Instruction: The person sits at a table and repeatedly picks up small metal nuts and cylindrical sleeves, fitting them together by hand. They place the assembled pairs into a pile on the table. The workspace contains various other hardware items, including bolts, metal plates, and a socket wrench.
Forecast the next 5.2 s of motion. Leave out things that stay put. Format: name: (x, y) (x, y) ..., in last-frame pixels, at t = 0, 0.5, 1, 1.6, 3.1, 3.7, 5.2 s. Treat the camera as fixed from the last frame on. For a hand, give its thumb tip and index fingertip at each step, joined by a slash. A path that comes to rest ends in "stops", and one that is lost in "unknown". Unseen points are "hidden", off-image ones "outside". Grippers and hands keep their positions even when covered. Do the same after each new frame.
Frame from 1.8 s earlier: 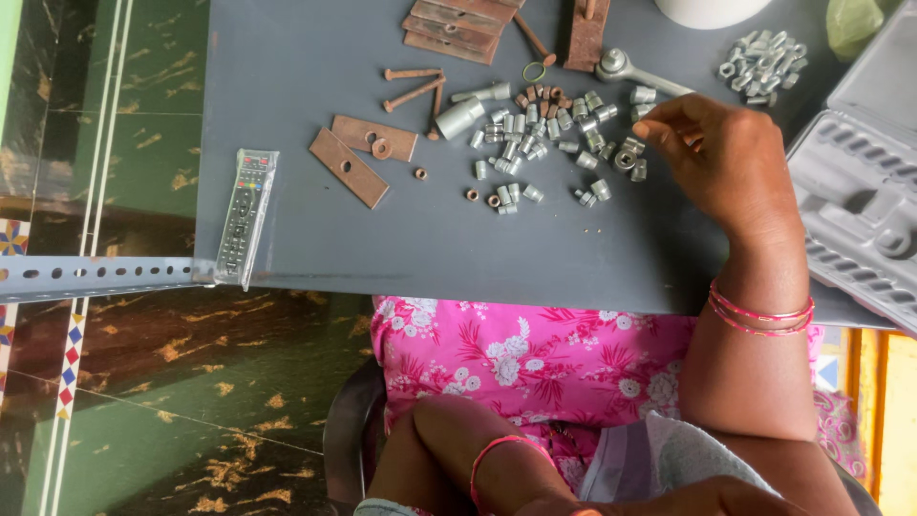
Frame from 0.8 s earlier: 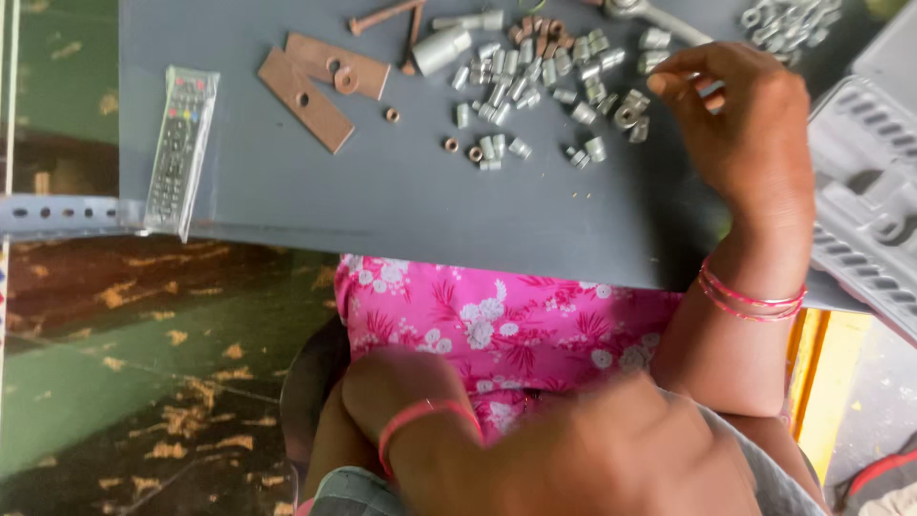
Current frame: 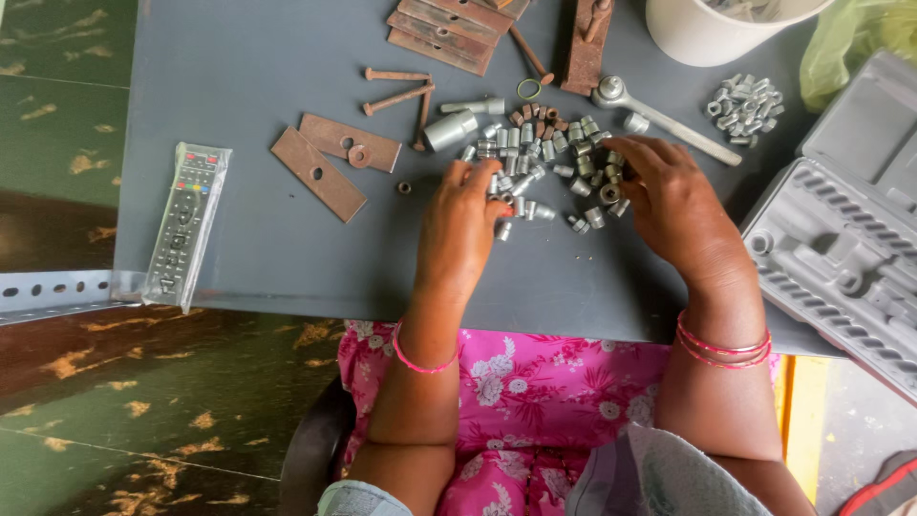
left hand: (504, 205)/(494, 167) (487, 199)/(515, 159) (488, 193)/(509, 158) (535, 194)/(543, 174) (566, 197)/(583, 175) (566, 194)/(584, 175) (564, 196)/(573, 176)
right hand: (628, 187)/(608, 138) (628, 175)/(612, 141) (618, 178)/(613, 153) (587, 202)/(588, 184) (595, 207)/(578, 189) (597, 228)/(593, 190) (609, 215)/(604, 173)

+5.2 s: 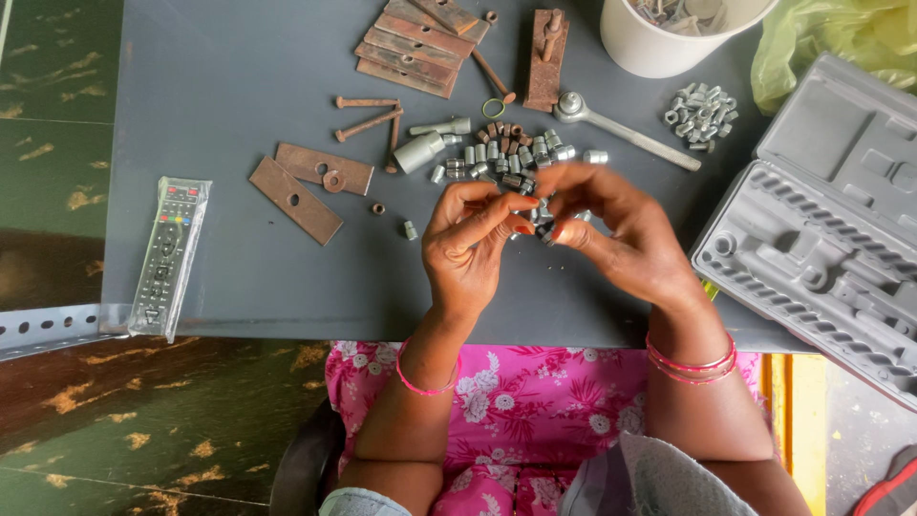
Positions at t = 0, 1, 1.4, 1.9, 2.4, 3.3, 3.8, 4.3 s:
left hand: (514, 215)/(517, 197) (516, 209)/(517, 188) (520, 207)/(524, 181) (522, 203)/(534, 181) (511, 199)/(512, 208) (511, 212)/(523, 190) (513, 198)/(515, 229) (527, 214)/(535, 200)
right hand: (558, 232)/(550, 191) (551, 231)/(553, 185) (555, 220)/(538, 203) (554, 217)/(556, 191) (536, 236)/(540, 207) (548, 225)/(557, 199) (534, 244)/(539, 220) (543, 230)/(555, 204)

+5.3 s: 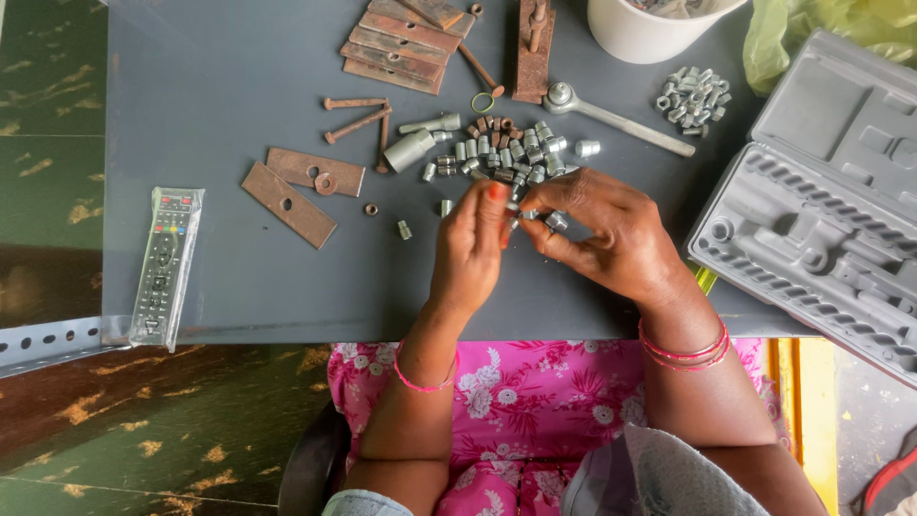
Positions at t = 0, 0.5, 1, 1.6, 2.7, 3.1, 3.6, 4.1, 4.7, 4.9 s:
small silver hex nut fitting: (527, 214) (520, 209) (703, 95) (693, 74) hidden hidden hidden hidden hidden hidden
silver sleeve with hex nut: hidden hidden hidden hidden hidden hidden (520, 180) (534, 196) (525, 197) (520, 194)
left hand: (496, 191)/(511, 208) (506, 199)/(519, 216) (463, 169)/(480, 189) (479, 168)/(490, 189) (330, 182)/(335, 158) (353, 175)/(344, 158) (508, 201)/(504, 166) (510, 195)/(519, 175) (504, 190)/(516, 173) (503, 192)/(507, 172)
right hand: (527, 229)/(533, 203) (524, 227)/(516, 194) (713, 105)/(711, 89) (675, 80)/(664, 69) (519, 173)/(511, 166) (514, 189)/(513, 172) (520, 202)/(521, 170) (543, 201)/(535, 185) (544, 190)/(522, 180) (556, 196)/(546, 168)

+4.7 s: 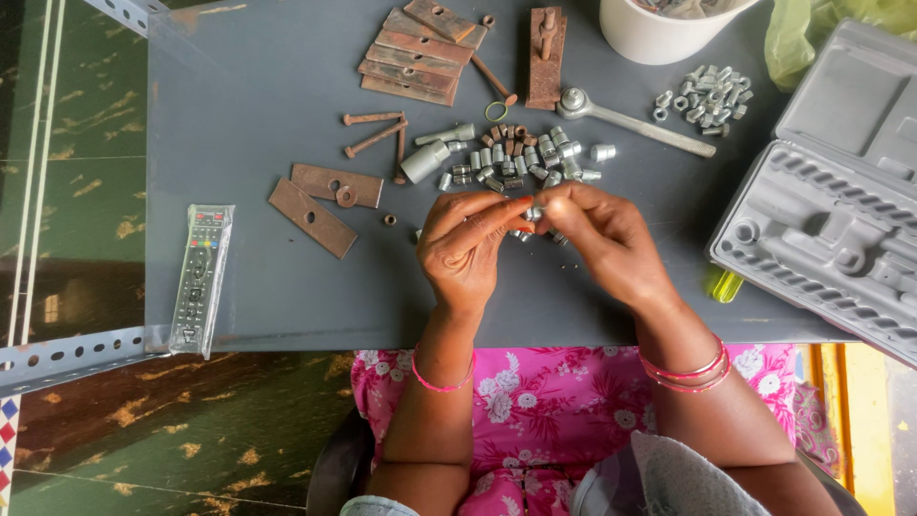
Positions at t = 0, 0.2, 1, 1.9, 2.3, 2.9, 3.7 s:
right hand: (552, 207)/(530, 197) (563, 212)/(553, 185) (560, 194)/(538, 186) (551, 218)/(545, 188) (546, 214)/(538, 194) (556, 203)/(532, 194) (539, 221)/(544, 207)

